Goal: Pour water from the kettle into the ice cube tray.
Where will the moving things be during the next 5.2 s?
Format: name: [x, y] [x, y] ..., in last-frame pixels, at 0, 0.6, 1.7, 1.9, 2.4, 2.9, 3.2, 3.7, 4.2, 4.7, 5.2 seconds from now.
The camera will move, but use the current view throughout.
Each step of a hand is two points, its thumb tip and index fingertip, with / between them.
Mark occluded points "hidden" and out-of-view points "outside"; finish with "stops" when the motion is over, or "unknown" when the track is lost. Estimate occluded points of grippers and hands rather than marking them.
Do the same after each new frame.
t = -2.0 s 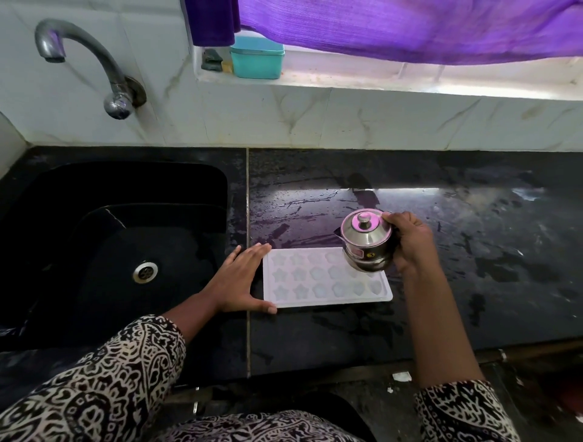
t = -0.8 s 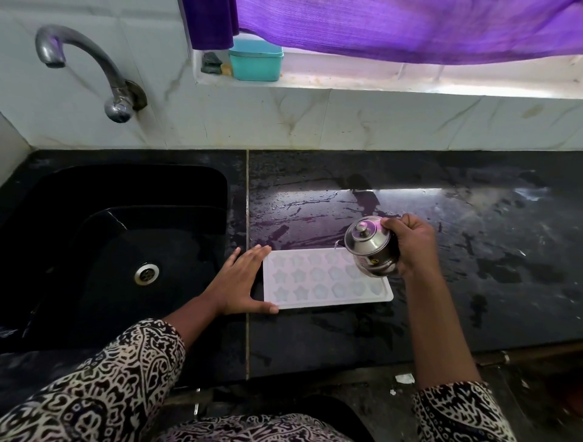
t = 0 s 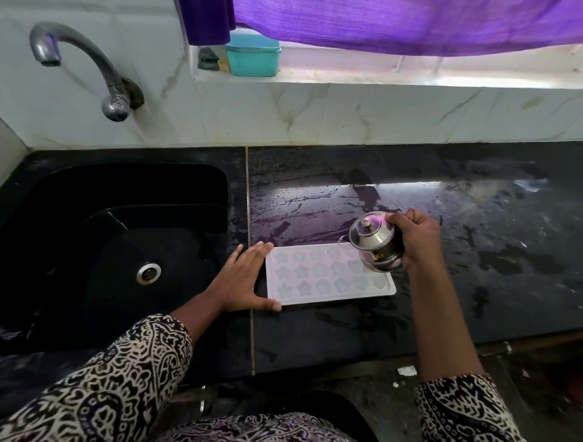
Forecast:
small steel kettle with lid: [375, 241] [376, 241] [382, 238] [386, 239] [398, 238] [398, 236] stops
left hand: [284, 307]/[273, 241] [283, 307]/[272, 242] [282, 308]/[272, 242] [282, 309]/[273, 242] [282, 303]/[272, 242] [276, 256]/[272, 241] stops
right hand: [386, 215]/[403, 224] [386, 217]/[402, 225] [398, 215]/[415, 224] [402, 216]/[418, 225] [411, 214]/[429, 223] [406, 211]/[425, 218] [403, 212]/[421, 220] stops

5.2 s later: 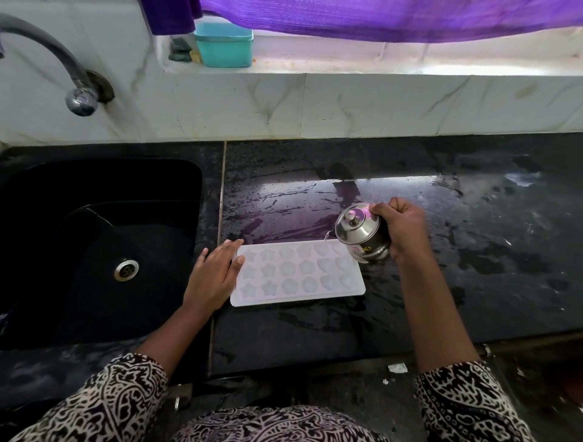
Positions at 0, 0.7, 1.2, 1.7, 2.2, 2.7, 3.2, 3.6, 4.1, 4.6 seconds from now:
small steel kettle with lid: [363, 231] [361, 231] [355, 226] [345, 228] [347, 230] [350, 230] [372, 235] [377, 237] stops
right hand: [372, 205]/[385, 214] [370, 205]/[382, 212] [366, 200]/[382, 210] [354, 201]/[370, 209] [354, 204]/[372, 212] [359, 203]/[376, 212] [385, 211]/[404, 220] [388, 211]/[406, 219] stops

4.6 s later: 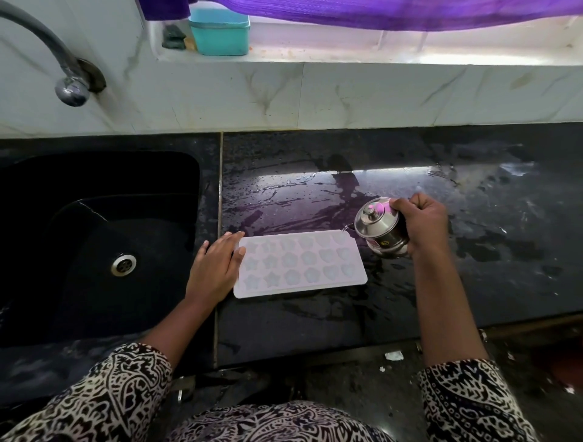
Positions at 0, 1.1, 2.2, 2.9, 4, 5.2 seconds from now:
small steel kettle with lid: [381, 226] [383, 229] [298, 247] [281, 247] stops
right hand: [393, 201]/[410, 210] [394, 203]/[414, 213] [307, 220]/[324, 228] [289, 221]/[303, 228] [292, 219]/[305, 229] [297, 216]/[311, 229]

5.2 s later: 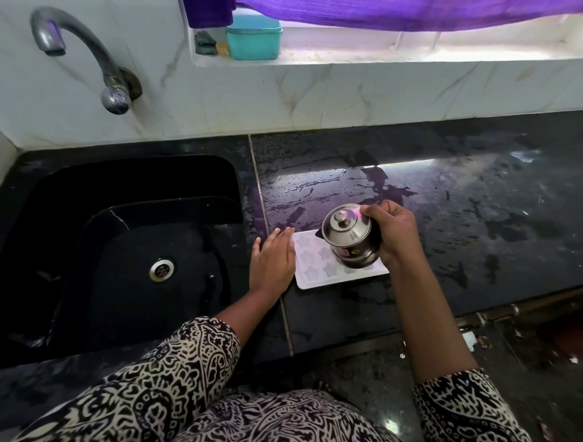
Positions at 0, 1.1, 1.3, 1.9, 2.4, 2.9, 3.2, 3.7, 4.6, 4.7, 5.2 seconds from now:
small steel kettle with lid: [351, 235] [368, 239] [369, 239] [370, 241] [370, 240] [373, 237] [372, 237] [383, 235] [388, 234] stops
right hand: [361, 207]/[381, 218] [376, 212]/[395, 221] [378, 212]/[398, 221] [377, 214]/[401, 223] [377, 213]/[398, 222] [381, 209]/[400, 219] [380, 210]/[399, 219] [394, 208]/[414, 218] [396, 208]/[417, 216] stops

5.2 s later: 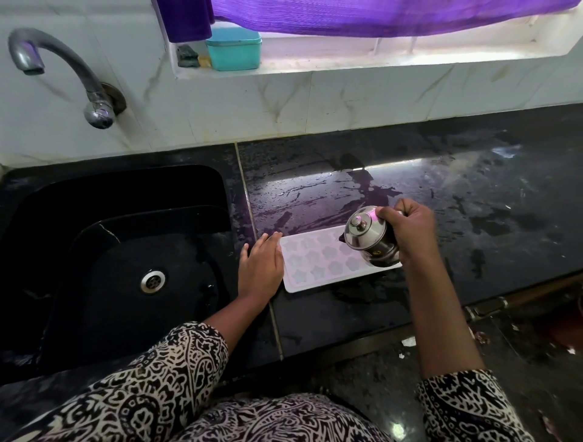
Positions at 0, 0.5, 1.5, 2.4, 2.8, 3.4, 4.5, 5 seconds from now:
small steel kettle with lid: [372, 235] [374, 235] [386, 234] [393, 233] [392, 231] [392, 231] [408, 230] [406, 229]
right hand: [379, 209]/[398, 215] [382, 208]/[402, 216] [396, 208]/[416, 216] [397, 208]/[419, 214] [396, 207]/[414, 212] [395, 206]/[414, 211] [416, 204]/[439, 211] [412, 205]/[434, 212]

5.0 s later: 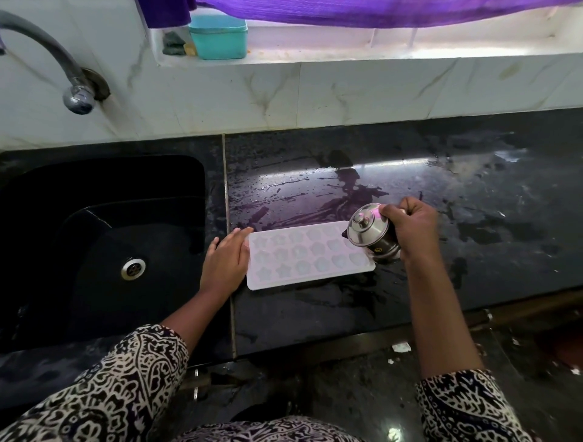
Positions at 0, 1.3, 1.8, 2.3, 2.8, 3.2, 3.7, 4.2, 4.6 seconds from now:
small steel kettle with lid: [373, 231] [375, 232] [375, 230] [384, 233] [393, 233] [393, 231] [394, 230] [395, 230] [398, 232]
right hand: [382, 206]/[401, 215] [382, 205]/[400, 214] [386, 203]/[403, 212] [396, 207]/[419, 216] [404, 207]/[420, 217] [403, 206]/[418, 215] [405, 204]/[417, 213] [406, 205]/[420, 213] [411, 208]/[432, 217]

